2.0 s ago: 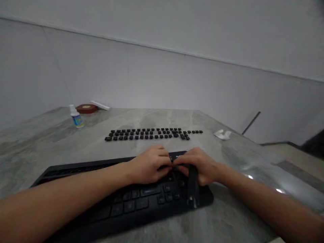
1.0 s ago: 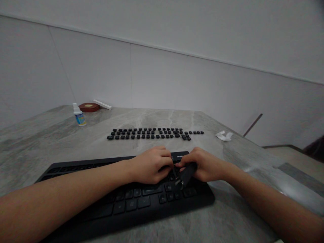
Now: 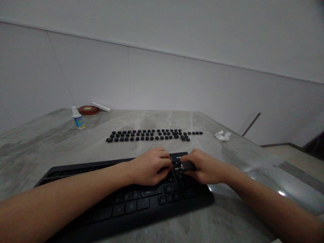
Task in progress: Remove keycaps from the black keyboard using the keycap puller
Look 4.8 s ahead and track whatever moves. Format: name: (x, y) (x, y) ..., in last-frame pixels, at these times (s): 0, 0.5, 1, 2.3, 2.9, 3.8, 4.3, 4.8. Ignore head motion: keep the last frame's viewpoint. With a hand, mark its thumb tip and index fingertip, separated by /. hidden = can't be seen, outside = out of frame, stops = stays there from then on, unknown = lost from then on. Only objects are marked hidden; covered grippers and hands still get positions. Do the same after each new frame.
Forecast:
black keycap puller: (186, 167) (182, 160) (189, 149) (185, 154) (189, 149) (203, 146) (196, 157) (182, 170)
left hand: (168, 170)/(171, 173) (168, 170)/(173, 173) (171, 179)/(182, 173) (170, 177)/(185, 173) (173, 177)/(187, 177) (175, 167)/(184, 161) (170, 158)/(181, 152) (168, 162)/(182, 148)
right hand: (187, 174)/(187, 176) (185, 170)/(179, 171) (182, 165)/(177, 161) (181, 170)/(189, 177) (178, 164)/(190, 173) (183, 155)/(196, 166) (180, 150)/(172, 143) (178, 161)/(167, 156)

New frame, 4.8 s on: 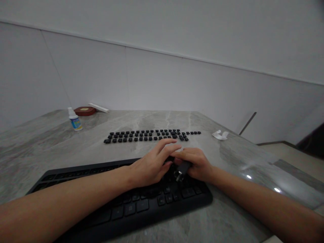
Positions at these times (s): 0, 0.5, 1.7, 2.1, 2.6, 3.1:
black keycap puller: (182, 170) (177, 175) (193, 132) (193, 133) (197, 130) (212, 128)
left hand: (168, 162)/(182, 148) (167, 163)/(183, 148) (167, 160)/(174, 153) (165, 161)/(174, 152) (165, 161)/(174, 154) (165, 162)/(172, 155)
right hand: (178, 161)/(167, 156) (179, 163)/(171, 162) (192, 137)/(192, 137) (192, 137)/(191, 137) (195, 134)/(193, 134) (197, 128)/(193, 133)

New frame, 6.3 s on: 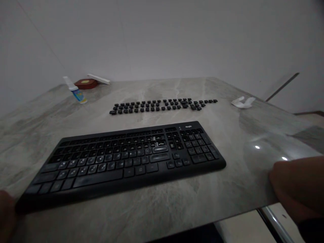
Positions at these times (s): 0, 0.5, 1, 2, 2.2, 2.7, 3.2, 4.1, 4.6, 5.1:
black keycap puller: hidden hidden hidden (203, 119) (202, 125) (202, 134) (195, 135) (197, 130) (193, 121) (192, 120)
black keyboard: (131, 159) (131, 159) (131, 159) (130, 146) (133, 148) (138, 151) stops

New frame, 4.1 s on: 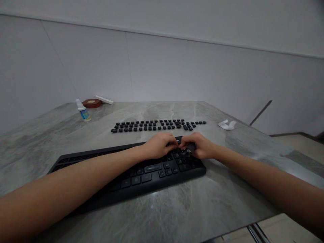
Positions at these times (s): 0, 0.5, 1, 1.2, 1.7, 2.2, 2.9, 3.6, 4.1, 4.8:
black keycap puller: (189, 148) (185, 141) (184, 139) (183, 138) (186, 135) (186, 135) (195, 128) (192, 130) (191, 130) (189, 138)
left hand: (176, 145)/(178, 148) (176, 146)/(175, 148) (173, 142)/(176, 146) (174, 142)/(177, 146) (175, 147)/(181, 150) (180, 151)/(184, 150) (181, 148)/(183, 150) (181, 150)/(182, 150) (180, 150)/(182, 155) (180, 150)/(184, 154)
right hand: (190, 151)/(183, 151) (184, 148)/(185, 150) (183, 146)/(180, 148) (183, 146)/(180, 148) (183, 148)/(184, 149) (184, 146)/(183, 148) (181, 139)/(182, 146) (179, 146)/(190, 149) (181, 143)/(189, 153) (181, 147)/(187, 157)

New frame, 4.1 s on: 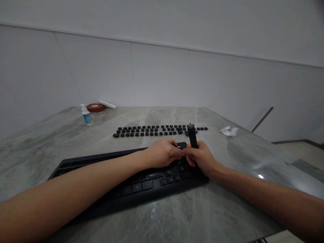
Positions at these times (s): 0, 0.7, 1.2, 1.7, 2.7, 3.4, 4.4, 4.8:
black keycap puller: (193, 137) (191, 145) (193, 134) (197, 133) (195, 165) (208, 142) (214, 136) (209, 136)
left hand: (181, 158)/(184, 162) (181, 158)/(185, 162) (181, 157)/(184, 161) (182, 156)/(183, 160) (167, 148)/(175, 148) stops
right hand: (183, 150)/(190, 160) (182, 155)/(189, 165) (186, 150)/(187, 157) (186, 149)/(190, 156) (186, 154)/(179, 154) (211, 140)/(204, 142) (213, 139)/(212, 140) (210, 140)/(212, 140)

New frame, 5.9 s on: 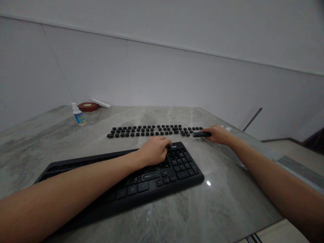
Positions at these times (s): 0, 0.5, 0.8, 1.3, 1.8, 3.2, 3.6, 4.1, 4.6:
black keycap puller: (202, 134) (203, 136) (202, 136) (201, 136) (219, 119) (202, 170) (190, 156) (187, 149) (185, 146)
right hand: (205, 136)/(199, 134) (208, 138)/(197, 132) (207, 137)/(197, 131) (205, 138)/(196, 132) (206, 123)/(202, 127) (185, 155)/(194, 160) (187, 155)/(195, 160) (184, 153)/(183, 153) (184, 153)/(182, 155)

